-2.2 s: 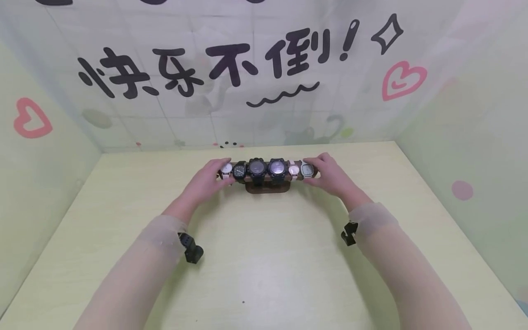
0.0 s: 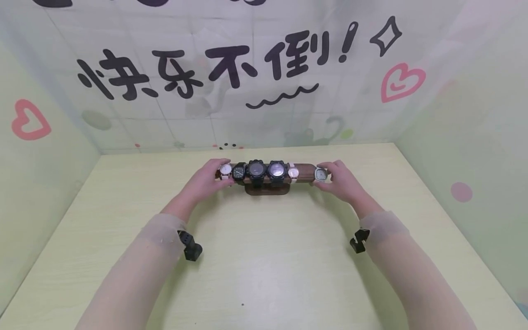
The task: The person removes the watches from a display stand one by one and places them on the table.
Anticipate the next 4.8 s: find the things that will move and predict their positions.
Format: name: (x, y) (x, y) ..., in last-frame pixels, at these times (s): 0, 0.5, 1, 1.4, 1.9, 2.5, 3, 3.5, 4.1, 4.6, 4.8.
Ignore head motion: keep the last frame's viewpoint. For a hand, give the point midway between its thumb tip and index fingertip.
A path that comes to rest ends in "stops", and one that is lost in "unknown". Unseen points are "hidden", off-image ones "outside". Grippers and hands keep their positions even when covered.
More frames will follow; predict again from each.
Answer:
pale grey square-faced watch: (321, 175) (321, 183) (316, 190) (313, 193) (310, 200) (309, 204) stops
right hand: (305, 176) (306, 184) (301, 191) (298, 193) (297, 198) (304, 201) (306, 204) (307, 206) (306, 198) (305, 184) (304, 181)

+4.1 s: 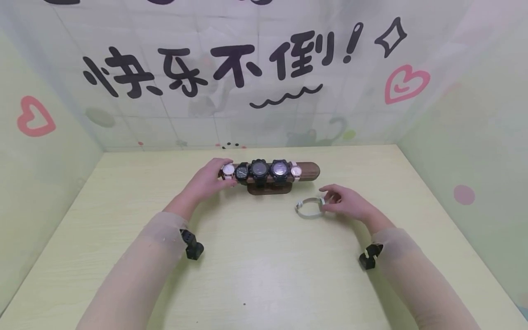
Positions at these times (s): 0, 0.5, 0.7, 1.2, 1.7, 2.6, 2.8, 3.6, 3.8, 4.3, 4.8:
small rose-gold watch with pale strap: (296, 171) (296, 171) (296, 171) (296, 171) (296, 171) (296, 171) (296, 171) (299, 171) (301, 171) (306, 170) (313, 170)
right hand: (308, 198) (308, 185) (307, 181) (301, 176) (293, 173) (284, 173) (283, 173) (284, 174) (288, 174) (291, 173) (298, 172)

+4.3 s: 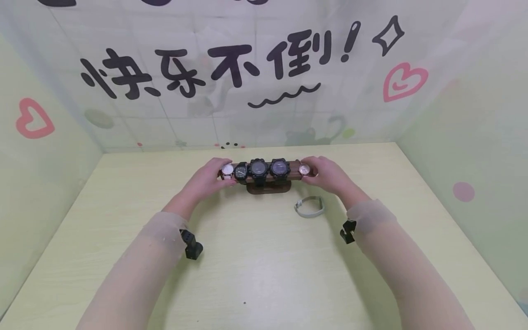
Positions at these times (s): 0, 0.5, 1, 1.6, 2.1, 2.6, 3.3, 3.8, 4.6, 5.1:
small rose-gold watch with pale strap: (304, 170) (311, 169) (313, 169) (314, 170) (316, 170) (320, 172) (323, 178) (320, 183) (307, 189) (294, 196)
right hand: (290, 172) (296, 171) (298, 170) (300, 170) (302, 170) (304, 173) (307, 179) (305, 185) (292, 191) (280, 196)

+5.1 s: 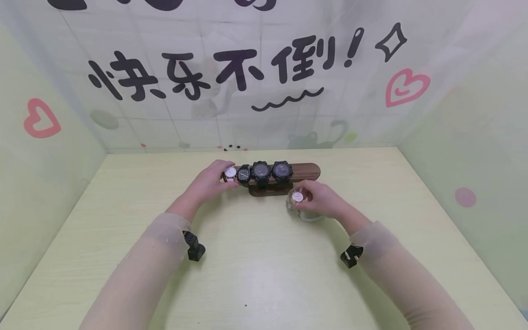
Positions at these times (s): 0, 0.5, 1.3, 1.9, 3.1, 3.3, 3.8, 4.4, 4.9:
small rose-gold watch with pale strap: (296, 198) (286, 202) (281, 210) (283, 212) (280, 214) stops
right hand: (282, 199) (274, 202) (270, 211) (273, 213) (275, 216) (276, 216) (276, 216) (276, 214) (279, 202)

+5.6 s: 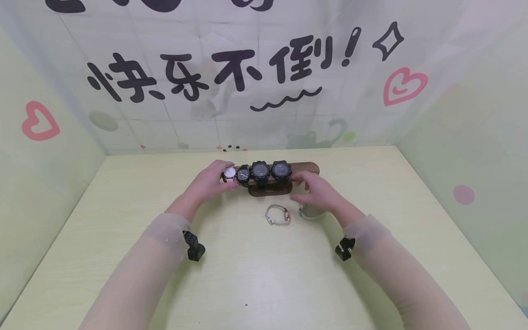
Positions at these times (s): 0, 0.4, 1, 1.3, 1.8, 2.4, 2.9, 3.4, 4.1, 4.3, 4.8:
large black sports watch: (281, 171) (281, 171) (281, 171) (281, 171) (281, 171) (281, 171) (283, 171) (289, 170) (298, 170) (302, 169) (306, 170)
right hand: (279, 187) (278, 177) (277, 173) (275, 171) (271, 170) (268, 170) (271, 171) (277, 171) (286, 170) (289, 170) (294, 169)

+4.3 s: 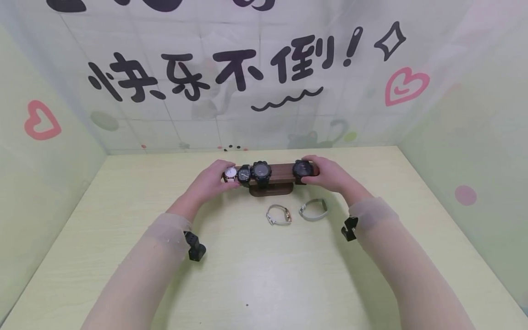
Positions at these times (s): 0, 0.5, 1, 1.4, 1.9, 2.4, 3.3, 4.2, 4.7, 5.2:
large black sports watch: (303, 170) (307, 170) (311, 170) (313, 170) (312, 169) (316, 170) (326, 176) (323, 185) (311, 188) (299, 190)
right hand: (290, 170) (295, 169) (299, 169) (301, 170) (298, 170) (302, 171) (311, 177) (310, 186) (300, 187) (288, 190)

